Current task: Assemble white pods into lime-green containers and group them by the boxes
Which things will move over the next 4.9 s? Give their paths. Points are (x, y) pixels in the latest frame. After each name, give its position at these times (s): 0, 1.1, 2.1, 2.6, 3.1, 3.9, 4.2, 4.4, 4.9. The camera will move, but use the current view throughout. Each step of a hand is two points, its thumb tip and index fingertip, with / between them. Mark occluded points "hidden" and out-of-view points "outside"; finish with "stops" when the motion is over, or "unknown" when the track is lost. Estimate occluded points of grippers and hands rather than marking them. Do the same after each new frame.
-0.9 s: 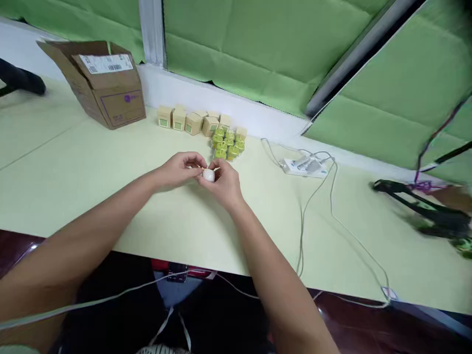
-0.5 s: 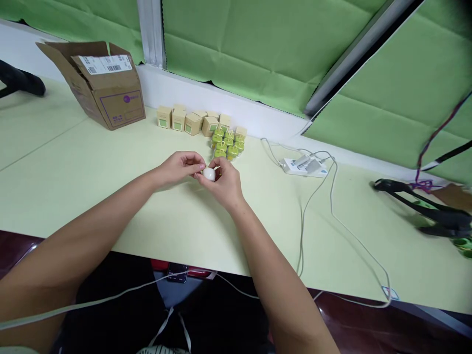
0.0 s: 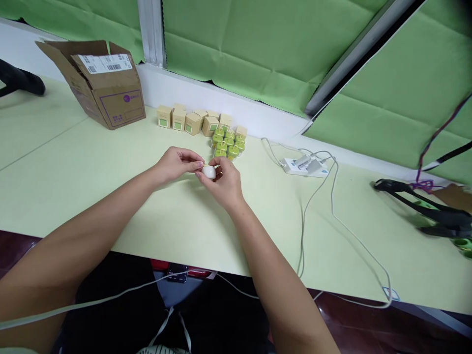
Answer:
white pod: (209, 172) (224, 163) (224, 164) (223, 164) hidden hidden hidden hidden hidden
lime-green container: hidden (214, 178) (214, 178) (214, 178) (214, 178) (215, 174) (217, 170) (218, 163) (202, 166)
small yellow rubber band: hidden (184, 160) (195, 176) (195, 177) (193, 174) (193, 174) (193, 174) hidden hidden
left hand: (210, 168)/(203, 164) (202, 161)/(200, 161) (193, 177)/(197, 179) (191, 175)/(197, 177) (193, 171)/(197, 171) (186, 172)/(183, 174) (193, 167)/(196, 173) (196, 168)/(202, 160) (196, 177)/(212, 158)
right hand: (198, 172)/(209, 167) (214, 161)/(222, 158) (216, 162)/(222, 158) (216, 162)/(221, 158) (227, 166)/(220, 164) (218, 181)/(214, 183) (220, 176)/(216, 181) (217, 170)/(214, 176) (199, 177)/(196, 183)

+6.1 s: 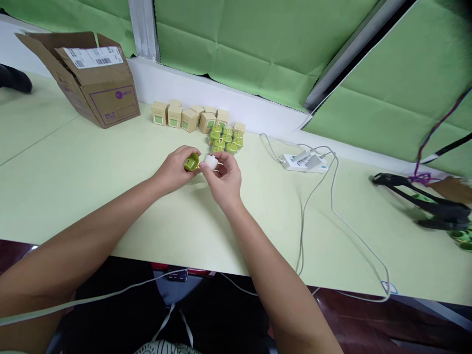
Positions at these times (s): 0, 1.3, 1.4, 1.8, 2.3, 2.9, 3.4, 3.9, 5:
left hand: (198, 168)/(200, 157) (203, 171)/(208, 155) (202, 172)/(208, 156) (197, 171)/(211, 156) (201, 173)/(210, 155) (203, 176)/(207, 159) (205, 176)/(210, 155) (209, 177)/(212, 158) (196, 153)/(199, 151)
right hand: (200, 162)/(211, 158) (199, 164)/(208, 157) (198, 165)/(208, 157) (200, 166)/(208, 157) (198, 167)/(205, 158) (196, 169)/(201, 159) (199, 169)/(204, 160) (201, 169)/(204, 161) (204, 167)/(208, 160)

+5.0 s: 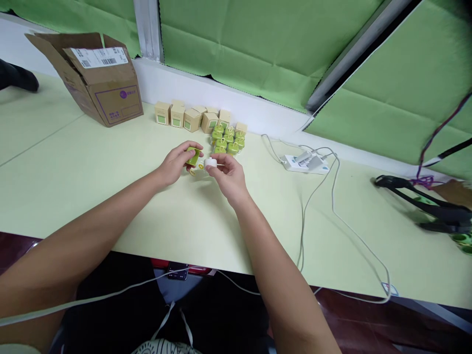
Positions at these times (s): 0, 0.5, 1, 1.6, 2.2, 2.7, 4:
white pod: (211, 163) (219, 176) hidden hidden hidden hidden hidden
lime-green container: (193, 155) (189, 149) (190, 164) (189, 173) (189, 168) (193, 163) (204, 164)
small yellow rubber band: (192, 173) (192, 173) (193, 174) (195, 175) (197, 172) (202, 163) hidden
left hand: (198, 152)/(200, 150) (195, 151)/(196, 149) (195, 167)/(196, 170) (198, 169)/(196, 174) (196, 163)/(195, 169) (198, 154)/(204, 158) (212, 165)/(214, 162)
right hand: (206, 166)/(210, 159) (218, 180)/(219, 174) (199, 178)/(198, 179) (196, 180)/(196, 177) (200, 179)/(195, 174) (202, 164)/(205, 165) (202, 165)/(198, 168)

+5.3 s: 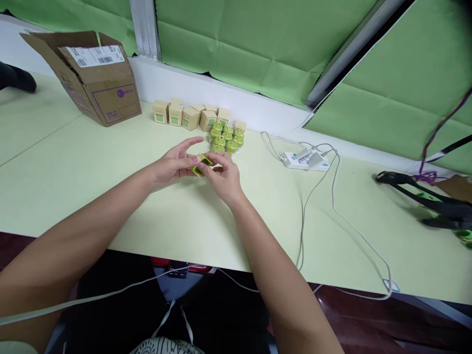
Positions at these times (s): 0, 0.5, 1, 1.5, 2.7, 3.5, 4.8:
lime-green container: (202, 165) (200, 168) (201, 166) (203, 162) (203, 162) (213, 157) (211, 159)
left hand: (202, 159)/(205, 140) (204, 160)/(208, 145) (206, 158)/(209, 148) (206, 149)/(207, 150) (204, 167)/(197, 168) (208, 162)/(209, 157) (214, 173)/(212, 150)
right hand: (198, 164)/(200, 159) (198, 164)/(200, 166) (200, 163)/(202, 166) (201, 160)/(205, 163) (203, 164)/(203, 161) (206, 152)/(216, 154) (203, 158)/(206, 159)

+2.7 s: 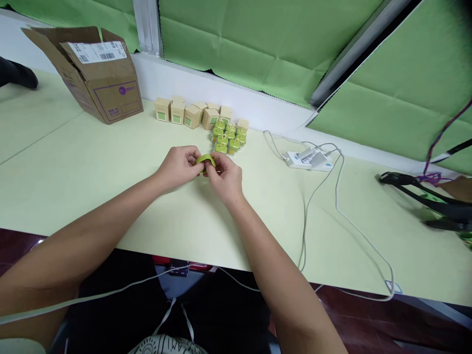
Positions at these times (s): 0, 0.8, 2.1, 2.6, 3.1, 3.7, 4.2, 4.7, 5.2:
white pod: hidden hidden hidden hidden (220, 173) (218, 158) (217, 156) stops
lime-green container: (206, 161) (216, 156) (215, 158) (212, 155) (205, 155) stops
left hand: (207, 166)/(200, 167) (212, 161)/(212, 156) (217, 172)/(215, 149) (216, 168)/(212, 146) (208, 167)/(206, 148) (208, 168)/(209, 150) (207, 164)/(211, 149) stops
right hand: (206, 163)/(205, 160) (210, 151)/(219, 153) (206, 158)/(209, 158) (221, 146)/(220, 153) (213, 175)/(218, 174) (211, 158)/(217, 155) (211, 160)/(220, 154) (213, 157)/(223, 151) (208, 162)/(217, 153)

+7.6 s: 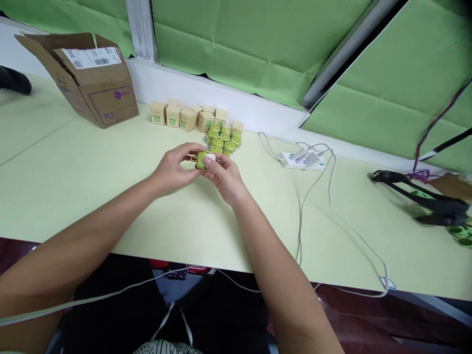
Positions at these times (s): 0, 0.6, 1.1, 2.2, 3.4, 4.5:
lime-green container: (201, 160) (204, 159) (202, 162) (197, 178) (204, 176) (207, 167)
left hand: (205, 170)/(206, 151) (206, 155)/(196, 160) (198, 157)/(193, 161) (206, 166)/(198, 169) (206, 186)/(209, 168) (205, 174)/(204, 155)
right hand: (205, 157)/(207, 156) (209, 156)/(209, 156) (218, 150)/(224, 160) (197, 167)/(198, 169) (209, 166)/(212, 168) (212, 159)/(216, 159)

